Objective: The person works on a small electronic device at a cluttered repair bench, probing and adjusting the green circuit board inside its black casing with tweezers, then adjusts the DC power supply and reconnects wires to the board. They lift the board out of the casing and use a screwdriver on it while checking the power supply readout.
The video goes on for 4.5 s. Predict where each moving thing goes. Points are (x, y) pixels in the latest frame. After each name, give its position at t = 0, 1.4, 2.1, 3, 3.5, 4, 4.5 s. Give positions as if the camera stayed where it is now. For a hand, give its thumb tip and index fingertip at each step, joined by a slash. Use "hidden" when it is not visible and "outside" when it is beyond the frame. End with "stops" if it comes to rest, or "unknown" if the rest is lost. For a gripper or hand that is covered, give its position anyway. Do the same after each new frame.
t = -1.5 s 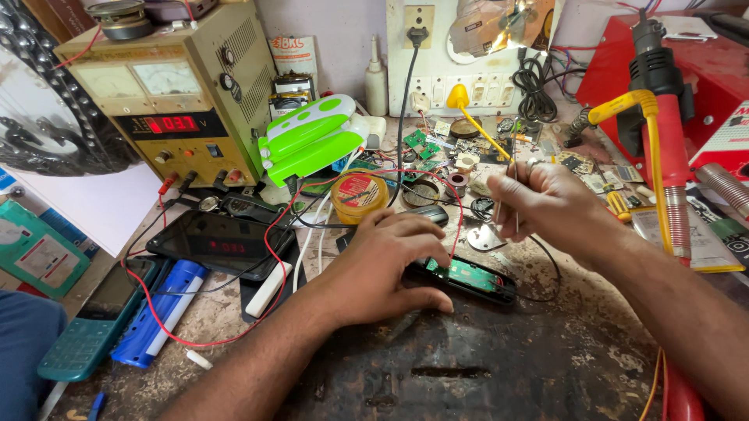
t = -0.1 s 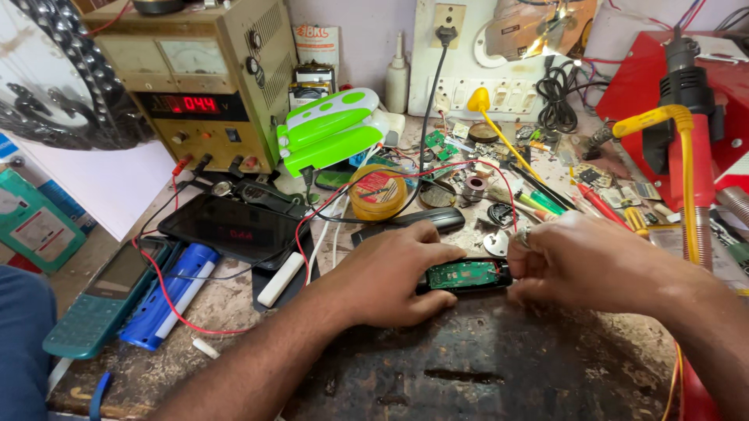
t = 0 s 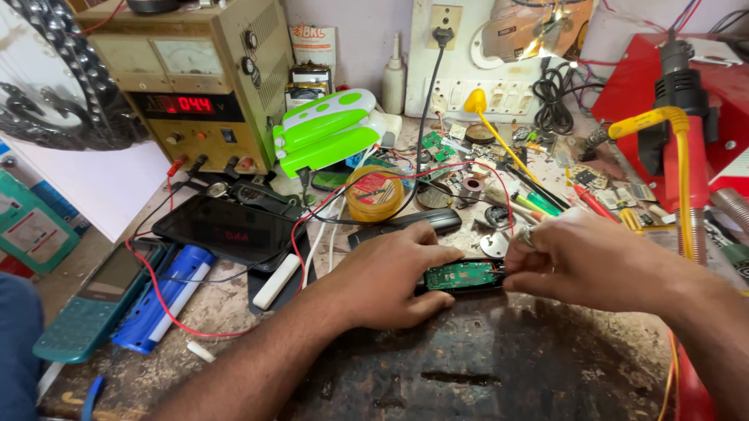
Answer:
green circuit board with yellow battery: (461, 276) (454, 253) (457, 252) (457, 246) (458, 247) (456, 243) (449, 237)
hollow black plastic casing: (461, 287) (451, 262) (454, 260) (456, 254) (456, 254) (454, 253) (458, 259)
left hand: (444, 307)/(458, 257) (452, 265)/(446, 236) (468, 273)/(446, 239) (471, 262)/(462, 240) (468, 258)/(470, 237) (471, 260)/(450, 213) (465, 265)/(453, 198)
right hand: (508, 288)/(515, 271) (484, 265)/(488, 261) (473, 237)/(479, 229) (489, 232)/(487, 241) (483, 229)/(499, 242) (524, 226)/(519, 200) (486, 247)/(474, 235)

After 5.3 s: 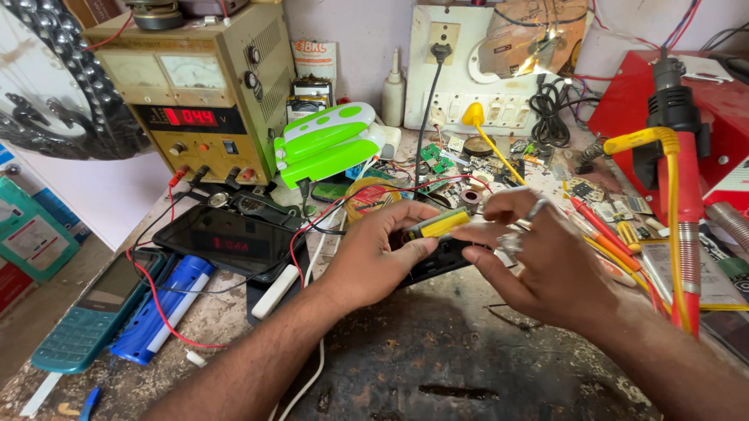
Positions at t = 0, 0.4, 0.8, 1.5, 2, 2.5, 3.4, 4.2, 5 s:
green circuit board with yellow battery: (440, 223) (433, 216) (430, 219) (431, 221) (450, 263) (443, 253) (448, 249) (450, 236) (454, 226)
hollow black plastic casing: (442, 260) (432, 264) (430, 271) (517, 259) (529, 275) (520, 294) (518, 293) (523, 311) (496, 301)
left hand: (432, 246)/(436, 220) (425, 234)/(429, 211) (423, 236)/(425, 209) (425, 237)/(427, 213) (436, 291)/(440, 241) (440, 277)/(441, 230) (436, 264)/(440, 222) (428, 232)/(416, 190) (452, 229)/(448, 216)
right hand: (472, 260)/(464, 232) (473, 277)/(468, 252) (473, 261)/(468, 214) (492, 226)/(472, 215) (517, 266)/(501, 249) (447, 264)/(440, 237) (456, 270)/(454, 240) (463, 259)/(455, 237) (466, 256)/(458, 228)

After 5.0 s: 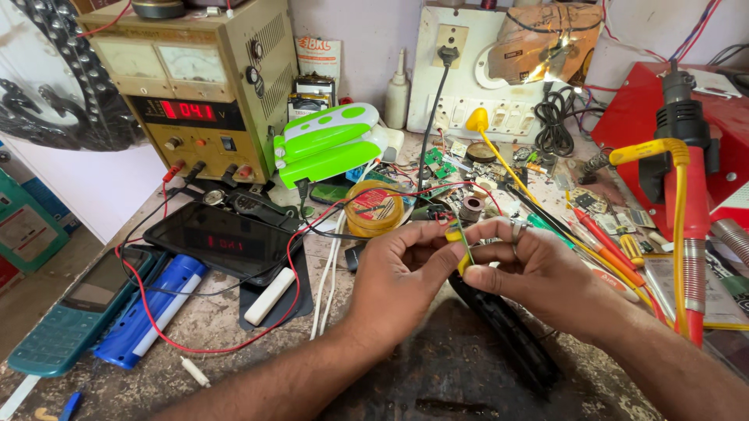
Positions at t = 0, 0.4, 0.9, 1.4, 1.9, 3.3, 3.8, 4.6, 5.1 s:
green circuit board with yellow battery: (461, 246) (459, 243) (458, 243) (451, 244) (441, 240) (442, 246) (427, 229) stops
hollow black plastic casing: (506, 331) (504, 335) (487, 351) (474, 347) (463, 344) (457, 348) (447, 332) (440, 315) (440, 318)
yellow-handled soldering iron: (630, 153) (630, 153) (630, 153) (630, 153) (630, 153) (617, 139) (658, 117) (594, 208) (592, 205)
left hand: (460, 250)/(455, 234) (454, 260)/(447, 242) (448, 247)/(457, 227) (442, 242)/(454, 228) (437, 253)/(436, 227) (434, 255)/(449, 231) (416, 235)/(430, 213) stops
right hand: (473, 278)/(464, 246) (464, 285)/(456, 254) (478, 267)/(476, 236) (492, 250)/(495, 241) (564, 180)/(601, 164) (599, 143)/(616, 144) (705, 118)/(665, 137) (609, 193)/(608, 196) (613, 188)/(611, 201)

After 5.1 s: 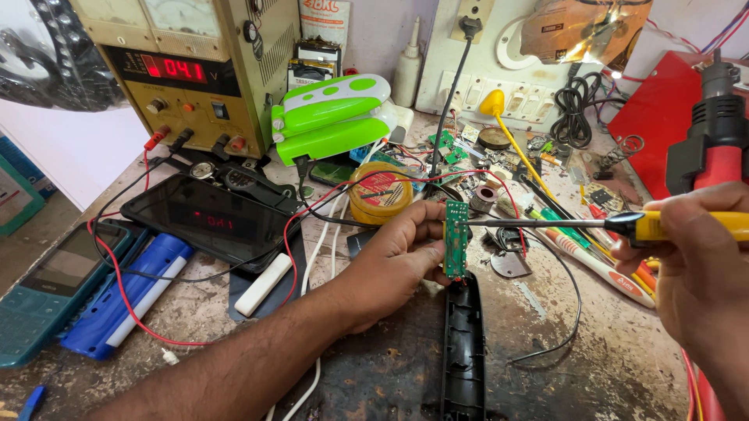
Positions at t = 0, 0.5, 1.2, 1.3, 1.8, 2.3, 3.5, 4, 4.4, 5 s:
yellow-handled soldering iron: (650, 227) (644, 217) (644, 217) (643, 220) (638, 223) (638, 222) (641, 222) (670, 218) stops
right hand: (682, 211)/(674, 225) (670, 202)/(673, 215) (667, 204)/(671, 226) (667, 204)/(671, 226) (666, 210)/(670, 224) (664, 211)/(668, 225) (667, 208)/(671, 218) (701, 208)/(686, 225) (707, 207)/(686, 233) (704, 206)/(690, 228)

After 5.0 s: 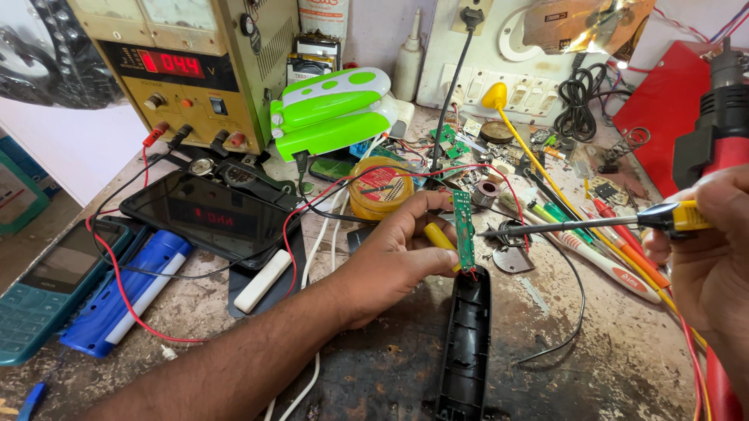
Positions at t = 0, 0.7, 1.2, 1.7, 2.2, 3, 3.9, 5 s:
green circuit board with yellow battery: (462, 230) (463, 228) (456, 224) (456, 221) (455, 223) (456, 215) (468, 219) (507, 284)
hollow black plastic casing: (466, 344) (467, 343) (461, 341) (460, 341) (458, 342) (461, 341) (465, 342) (476, 380)
yellow-handled soldering iron: (685, 215) (668, 234) (663, 239) (658, 237) (658, 239) (666, 235) (676, 229) (566, 290)
left hand: (453, 259)/(455, 209) (449, 261)/(460, 205) (440, 253)/(454, 199) (439, 254)/(449, 193) (439, 256)/(462, 203) (442, 249)/(448, 190) (464, 272)/(470, 216) (498, 303)/(501, 288)
right hand: (714, 201)/(698, 224) (687, 216)/(691, 229) (677, 227)/(688, 229) (673, 225)/(686, 229) (674, 230)/(685, 230) (675, 225)/(692, 224) (704, 212)/(706, 225) (522, 308)/(536, 288)

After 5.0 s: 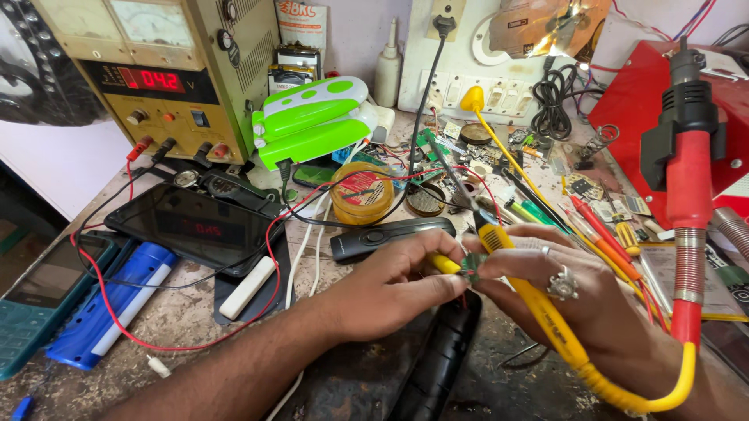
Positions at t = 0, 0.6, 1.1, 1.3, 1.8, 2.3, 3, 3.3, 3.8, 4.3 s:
green circuit board with yellow battery: (466, 268) (480, 262) (482, 259) (480, 255) (489, 269) (539, 280) (523, 304) (518, 295) stops
hollow black plastic casing: (439, 357) (436, 345) (440, 344) (439, 342) (452, 360) (497, 365) (473, 395) (466, 385) stops
yellow-handled soldering iron: (515, 269) (546, 247) (543, 244) (544, 241) (555, 256) (607, 269) (598, 295) (592, 287) stops
left hand: (460, 286)/(464, 273) (467, 281)/(480, 248) (472, 277)/(479, 247) (471, 272)/(474, 245) (492, 289)/(488, 257) (260, 403)/(241, 367) outside/(158, 400) (183, 414)/(170, 390) outside/(157, 414) outside
right hand: (480, 289)/(486, 267) (505, 287)/(527, 246) (503, 286)/(532, 240) (501, 287)/(531, 239) (508, 288)/(539, 249) (553, 303)/(579, 268) (537, 334)/(559, 304) (527, 338)/(535, 303) (528, 327)/(552, 289) (530, 322)/(561, 272)

